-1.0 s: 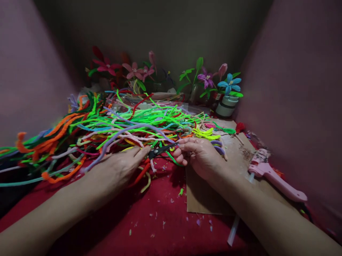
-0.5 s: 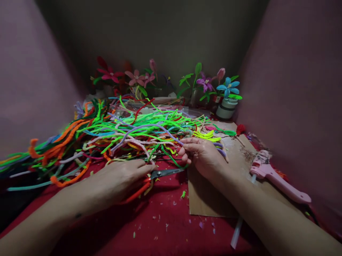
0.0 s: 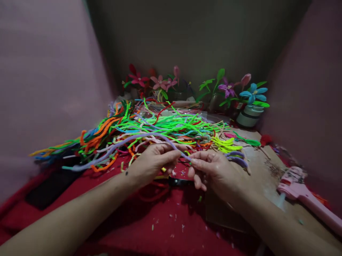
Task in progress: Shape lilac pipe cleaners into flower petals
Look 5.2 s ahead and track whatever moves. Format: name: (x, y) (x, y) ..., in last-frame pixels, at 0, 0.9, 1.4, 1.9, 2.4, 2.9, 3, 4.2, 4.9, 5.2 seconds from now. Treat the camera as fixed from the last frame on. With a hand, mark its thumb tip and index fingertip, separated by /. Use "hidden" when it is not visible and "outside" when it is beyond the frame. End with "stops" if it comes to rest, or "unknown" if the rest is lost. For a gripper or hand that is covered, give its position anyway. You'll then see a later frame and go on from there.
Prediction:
lilac pipe cleaner: (134, 137) (169, 129) (176, 143) (167, 147) (160, 152) (168, 140) (169, 144) (195, 146) (195, 142) (194, 148)
left hand: (182, 153)/(184, 155) (185, 142)/(183, 151) (179, 137)/(180, 145) (147, 115)/(148, 116) (134, 109)/(136, 109) (150, 123)/(156, 120) (158, 131)/(164, 131) (193, 133)/(195, 135) (198, 145)/(195, 144) (195, 140)/(194, 140)
right hand: (189, 160)/(189, 163) (196, 162)/(185, 165) (184, 167)/(191, 174) (183, 167)/(186, 178) (178, 175)/(182, 185) (185, 165)/(185, 174) (185, 167)/(183, 176) (198, 149)/(195, 157) (190, 159)/(190, 168) (199, 154)/(195, 155)

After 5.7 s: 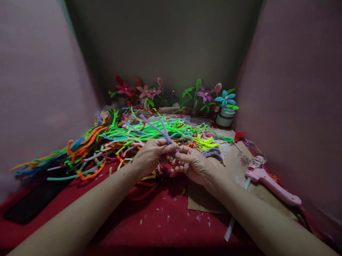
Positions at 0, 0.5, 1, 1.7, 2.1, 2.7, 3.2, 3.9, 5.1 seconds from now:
lilac pipe cleaner: (169, 140) (170, 142) (169, 144) (170, 145) (171, 145) (171, 145) (175, 158) (174, 153) (177, 148)
left hand: (178, 146)/(177, 149) (177, 144)/(176, 149) (179, 149)/(177, 151) (177, 147)/(174, 150) (176, 146)/(173, 149) (177, 148)/(173, 154) (171, 155)/(174, 157) (174, 154)/(171, 157) (174, 151)/(175, 152)
right hand: (175, 156)/(178, 156) (174, 157)/(178, 156) (172, 158)/(176, 162) (173, 157)/(175, 159) (173, 157)/(173, 158) (175, 156)/(176, 157) (177, 160)/(179, 163) (180, 158)/(176, 164) (177, 154)/(179, 162)

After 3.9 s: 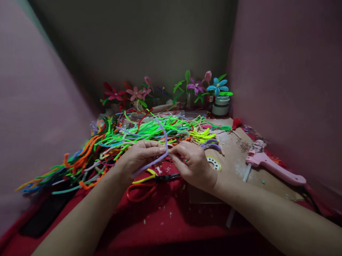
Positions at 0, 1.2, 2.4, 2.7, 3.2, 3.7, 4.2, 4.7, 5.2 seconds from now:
lilac pipe cleaner: (166, 151) (169, 145) (165, 159) (170, 155) (171, 155) (172, 160) (171, 157) stops
left hand: (166, 152)/(164, 156) (167, 149)/(168, 150) (170, 153)/(166, 155) (171, 149)/(167, 150) (169, 148)/(166, 151) (171, 149)/(166, 153) (168, 149)/(167, 154) (168, 147)/(166, 152) (173, 150)/(170, 156)
right hand: (172, 155)/(170, 162) (169, 152)/(173, 160) (169, 157)/(169, 158) (166, 155)/(170, 157) (167, 157)/(168, 160) (168, 153)/(170, 158) (166, 159)/(171, 166) stops

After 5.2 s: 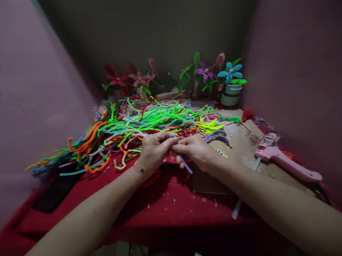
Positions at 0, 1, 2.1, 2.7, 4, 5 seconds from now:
lilac pipe cleaner: (177, 144) (177, 134) (180, 135) (178, 138) (176, 139) (184, 135)
left hand: (178, 139)/(175, 145) (175, 134)/(175, 131) (173, 142)/(177, 141) (174, 147)/(172, 148) (178, 150)/(178, 151) (177, 142)/(177, 139)
right hand: (171, 147)/(174, 155) (176, 138)/(177, 141) (182, 139)/(181, 140) (181, 144)/(179, 143) (177, 147)/(176, 145) (182, 136)/(184, 136)

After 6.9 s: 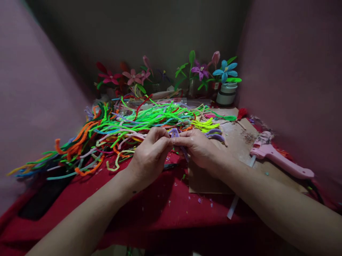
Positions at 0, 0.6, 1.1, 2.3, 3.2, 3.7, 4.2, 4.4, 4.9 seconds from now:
lilac pipe cleaner: (175, 135) (175, 134) (175, 138) (176, 141) (165, 130) (167, 135) (172, 139) (173, 140) (175, 139)
left hand: (172, 145)/(174, 148) (174, 150)/(176, 143) (173, 165)/(179, 143) (176, 148)/(172, 155) (169, 140)/(164, 143) (172, 141)/(170, 139) (175, 145)/(177, 148) (174, 145)/(175, 148) (171, 147)/(171, 148)
right hand: (170, 142)/(176, 146) (170, 137)/(173, 138) (170, 140)/(174, 140) (174, 131)/(176, 140) (170, 134)/(175, 137) (170, 142)/(169, 146) (170, 133)/(172, 136) (173, 130)/(175, 135) (175, 128)/(178, 134)

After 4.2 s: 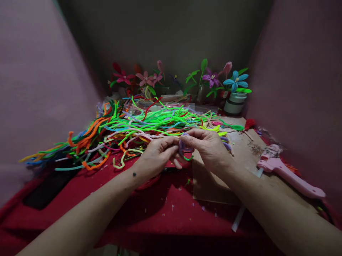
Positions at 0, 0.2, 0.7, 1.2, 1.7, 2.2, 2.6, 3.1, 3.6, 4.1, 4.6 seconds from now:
lilac pipe cleaner: (182, 143) (183, 143) (185, 142) (183, 144) (181, 137) (176, 148) (173, 148) (174, 148) (171, 149) stops
left hand: (185, 149)/(186, 152) (183, 148)/(183, 152) (180, 150)/(179, 151) (184, 150)/(180, 157) (183, 146)/(176, 156) (177, 141)/(177, 143) (178, 140)/(173, 145) (177, 139)/(175, 145) (173, 142)/(170, 148) (174, 145)/(171, 153) (174, 144)/(169, 153)
right hand: (182, 137)/(183, 140) (184, 134)/(185, 139) (186, 132)/(188, 138) (184, 137)/(185, 141) (179, 139)/(178, 145) (172, 150)/(176, 160) (171, 153)/(178, 164) (172, 151)/(181, 162) (170, 152)/(176, 161) (170, 153)/(173, 160) (170, 150)/(175, 155)

